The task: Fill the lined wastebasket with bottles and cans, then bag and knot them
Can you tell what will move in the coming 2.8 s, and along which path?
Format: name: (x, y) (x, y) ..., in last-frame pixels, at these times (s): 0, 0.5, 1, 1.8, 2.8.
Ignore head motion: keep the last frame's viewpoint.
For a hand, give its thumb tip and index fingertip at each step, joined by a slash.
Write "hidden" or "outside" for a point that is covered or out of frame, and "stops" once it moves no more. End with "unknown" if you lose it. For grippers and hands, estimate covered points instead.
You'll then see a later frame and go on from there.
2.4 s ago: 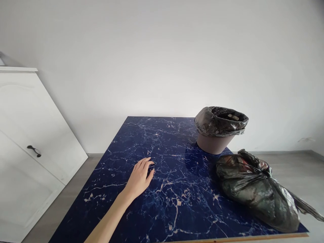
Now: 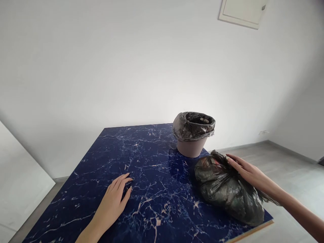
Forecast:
black plastic trash bag: (228, 188) (227, 187) (174, 194) (162, 196) (161, 201)
orange drink can: hidden hidden (185, 169) (175, 170) (172, 172)
left hand: (131, 189)/(133, 180) (131, 188)/(133, 180) (131, 189)/(133, 181) (129, 187)/(132, 184) (156, 183)/(152, 186)
right hand: (228, 158)/(224, 155) (227, 163)/(224, 155) (193, 176)/(192, 162) (178, 185)/(175, 185) (182, 192)/(181, 193)

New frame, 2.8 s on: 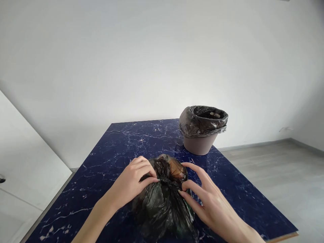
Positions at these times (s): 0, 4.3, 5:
black plastic trash bag: (163, 199) (150, 197) (153, 201)
clear plastic bottle with teal cap: hidden (109, 196) (94, 171)
orange drink can: (176, 169) (177, 186) (177, 186)
left hand: (158, 180)/(154, 183) (120, 196)/(115, 173) unknown
right hand: (186, 191)/(185, 193) (180, 159)/(182, 169) (179, 162)/(181, 170)

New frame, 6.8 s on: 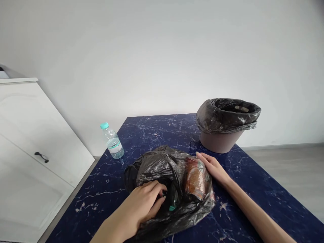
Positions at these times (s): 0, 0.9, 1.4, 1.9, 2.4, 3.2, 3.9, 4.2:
black plastic trash bag: (170, 189) (169, 188) (169, 189) (170, 187) (170, 193) (170, 193) (178, 196) (180, 198)
clear plastic bottle with teal cap: (174, 199) (174, 199) (174, 199) (169, 195) (152, 177) (159, 161) (166, 163) (165, 165)
left hand: (162, 199)/(168, 195) (175, 224)/(173, 190) (175, 214)/(171, 206) (167, 196)/(165, 192) (150, 177)/(147, 171) (160, 158)/(159, 156) (169, 160)/(171, 151) (168, 163)/(170, 152)
right hand: (196, 154)/(198, 164) (196, 154)/(200, 165) (196, 154)/(200, 165) (198, 155)/(197, 161) (199, 153)/(196, 155) (197, 156)/(194, 155) (198, 159)/(193, 153) (198, 160)/(201, 165)

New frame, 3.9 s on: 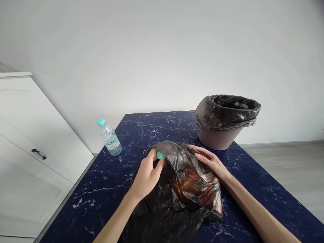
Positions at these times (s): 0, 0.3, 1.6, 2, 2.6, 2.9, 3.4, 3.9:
black plastic trash bag: (175, 192) (177, 194) hidden (183, 186) (184, 188) (183, 188) (185, 190) (191, 186)
clear plastic bottle with teal cap: (163, 159) (162, 161) (148, 161) (121, 154) (97, 148) stops
left hand: (166, 157)/(168, 147) (166, 159)/(168, 149) (113, 155)/(121, 147) unknown
right hand: (195, 156)/(190, 149) (195, 156)/(199, 161) unknown

